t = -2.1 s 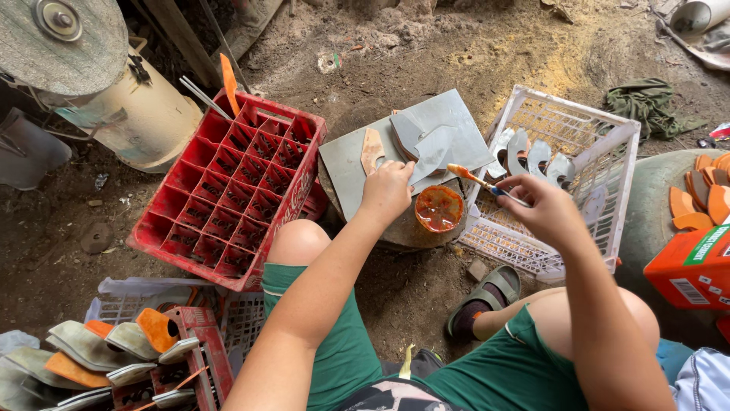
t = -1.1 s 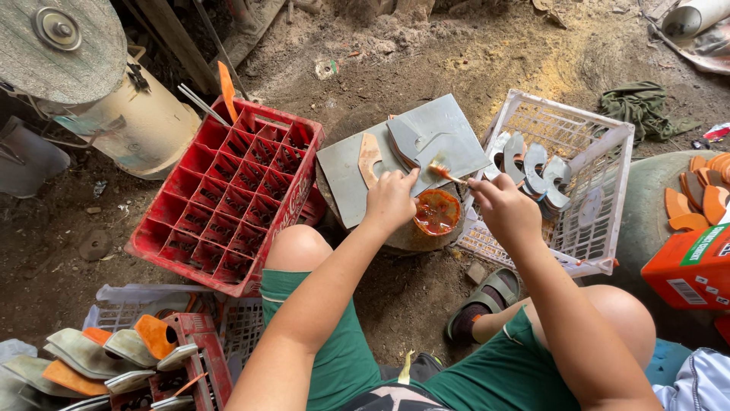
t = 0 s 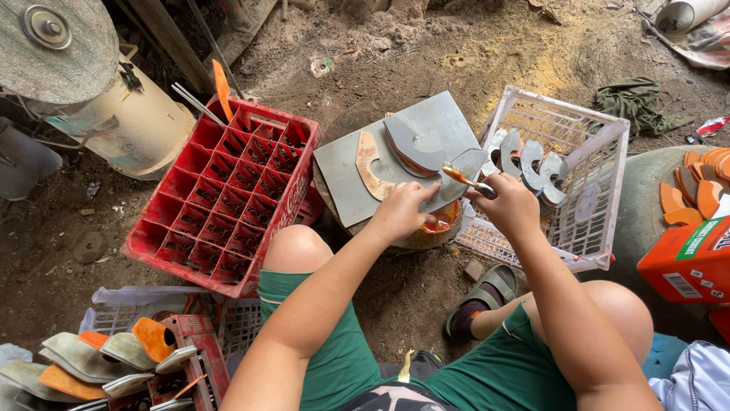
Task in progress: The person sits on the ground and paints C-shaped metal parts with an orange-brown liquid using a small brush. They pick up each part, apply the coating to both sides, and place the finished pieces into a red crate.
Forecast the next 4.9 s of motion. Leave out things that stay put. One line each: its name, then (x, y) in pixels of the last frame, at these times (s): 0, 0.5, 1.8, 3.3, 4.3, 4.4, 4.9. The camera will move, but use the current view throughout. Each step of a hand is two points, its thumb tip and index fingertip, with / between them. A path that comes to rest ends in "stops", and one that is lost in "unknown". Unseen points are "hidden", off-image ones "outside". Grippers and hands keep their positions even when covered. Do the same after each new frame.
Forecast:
small glue-coated brush: (469, 183) (458, 183) (473, 161) (529, 140) (511, 140) (509, 138) (513, 134)
gray C-shaped part: (454, 179) (434, 163) (439, 159) (475, 180) stops
left hand: (432, 223)/(439, 185) (407, 204)/(419, 175) (409, 199)/(417, 174) (449, 228)/(448, 168) (435, 220)/(447, 185) (436, 221)/(448, 186) (441, 224)/(447, 190)
right hand: (465, 194)/(485, 188) (475, 190)/(475, 183) (478, 178)/(479, 174) (512, 155)/(490, 148) (505, 163)/(478, 152) (504, 163)/(476, 150) (510, 160)/(479, 152)

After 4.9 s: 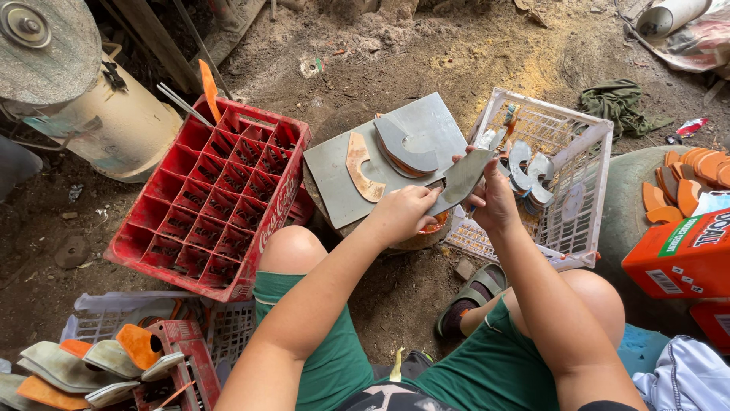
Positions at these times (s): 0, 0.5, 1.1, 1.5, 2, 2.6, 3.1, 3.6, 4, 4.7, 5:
small glue-coated brush: (502, 134) (510, 135) (454, 165) (451, 168) (438, 192) (437, 177) (444, 208) (446, 203) (445, 181) (462, 199) (490, 167)
gray C-shaped part: (461, 179) (465, 179) (428, 160) (428, 163) (424, 164) (415, 159) (401, 155) (407, 152) (418, 152) stops
left hand: (433, 223)/(438, 189) (433, 222)/(441, 190) (396, 194)/(402, 181) (394, 194)/(403, 177) (386, 197)/(394, 186) (392, 194)/(395, 175) (378, 190)/(381, 184) (381, 188)/(384, 180) (392, 188)/(398, 173) (388, 187)/(393, 174) (388, 192)/(391, 182)
right hand: (499, 159)/(469, 151) (507, 153)/(475, 146) (462, 182)/(461, 172) (462, 182)/(459, 174) (454, 198)/(446, 191) (448, 189)/(444, 183) (458, 216)/(457, 214) (460, 212)/(458, 208) (457, 198)/(452, 188) (474, 207)/(469, 200) (500, 182)/(495, 168)

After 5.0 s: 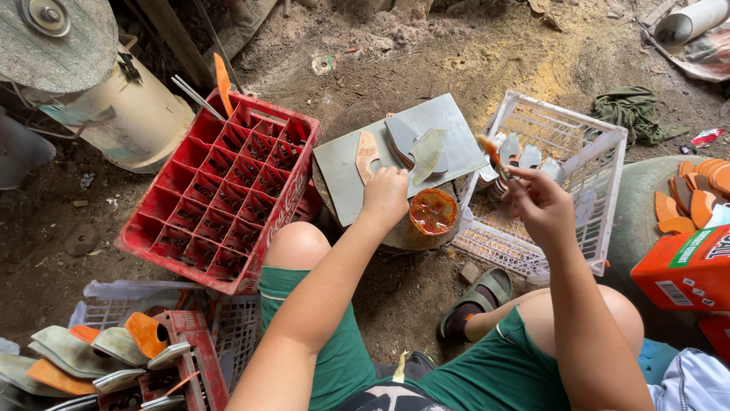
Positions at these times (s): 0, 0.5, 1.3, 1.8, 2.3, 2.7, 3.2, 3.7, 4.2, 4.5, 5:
small glue-coated brush: (502, 170) (465, 170) (496, 156) (471, 168) (474, 165) (453, 174) (447, 182) (463, 181) (472, 162) (488, 166) (483, 174)
gray C-shaped part: (425, 155) (435, 159) (437, 159) (429, 159) (439, 168) (425, 154) (421, 154) (413, 146) (396, 165) (417, 181) (407, 188)
left hand: (397, 191)/(401, 182) (405, 192)/(412, 179) (405, 197)/(413, 179) (399, 192)/(407, 176) (403, 196)/(411, 182) (405, 192)/(408, 160) (399, 193)/(391, 147) (413, 189)/(403, 164) (377, 180)/(400, 176) (393, 199)/(423, 195) (376, 210)/(411, 203)
right hand: (512, 185)/(507, 172) (469, 186)/(468, 182) (502, 171)/(502, 163) (480, 184)/(479, 175) (479, 183)/(477, 176) (461, 188)/(462, 182) (455, 195)/(451, 191) (475, 190)/(473, 186) (476, 179)/(466, 179) (481, 172)/(459, 181) (476, 186)/(445, 185)

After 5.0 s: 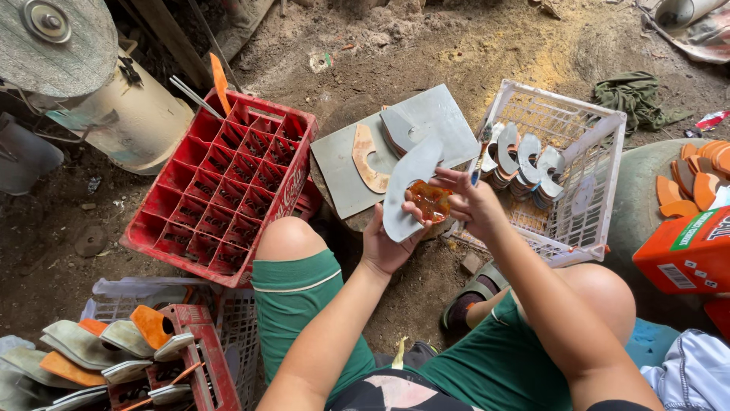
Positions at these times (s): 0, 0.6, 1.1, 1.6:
small glue-coated brush: (479, 163) (485, 160) (442, 198) (443, 205)
gray C-shaped part: (404, 180) (420, 185) (391, 186) (391, 189)
left hand: (374, 203)/(407, 195) (388, 206)/(425, 201) (371, 204)/(398, 194) (380, 204)/(398, 196)
right hand: (472, 176)/(441, 176) (468, 168)/(458, 184) (453, 209)/(455, 196) (449, 214)/(449, 205)

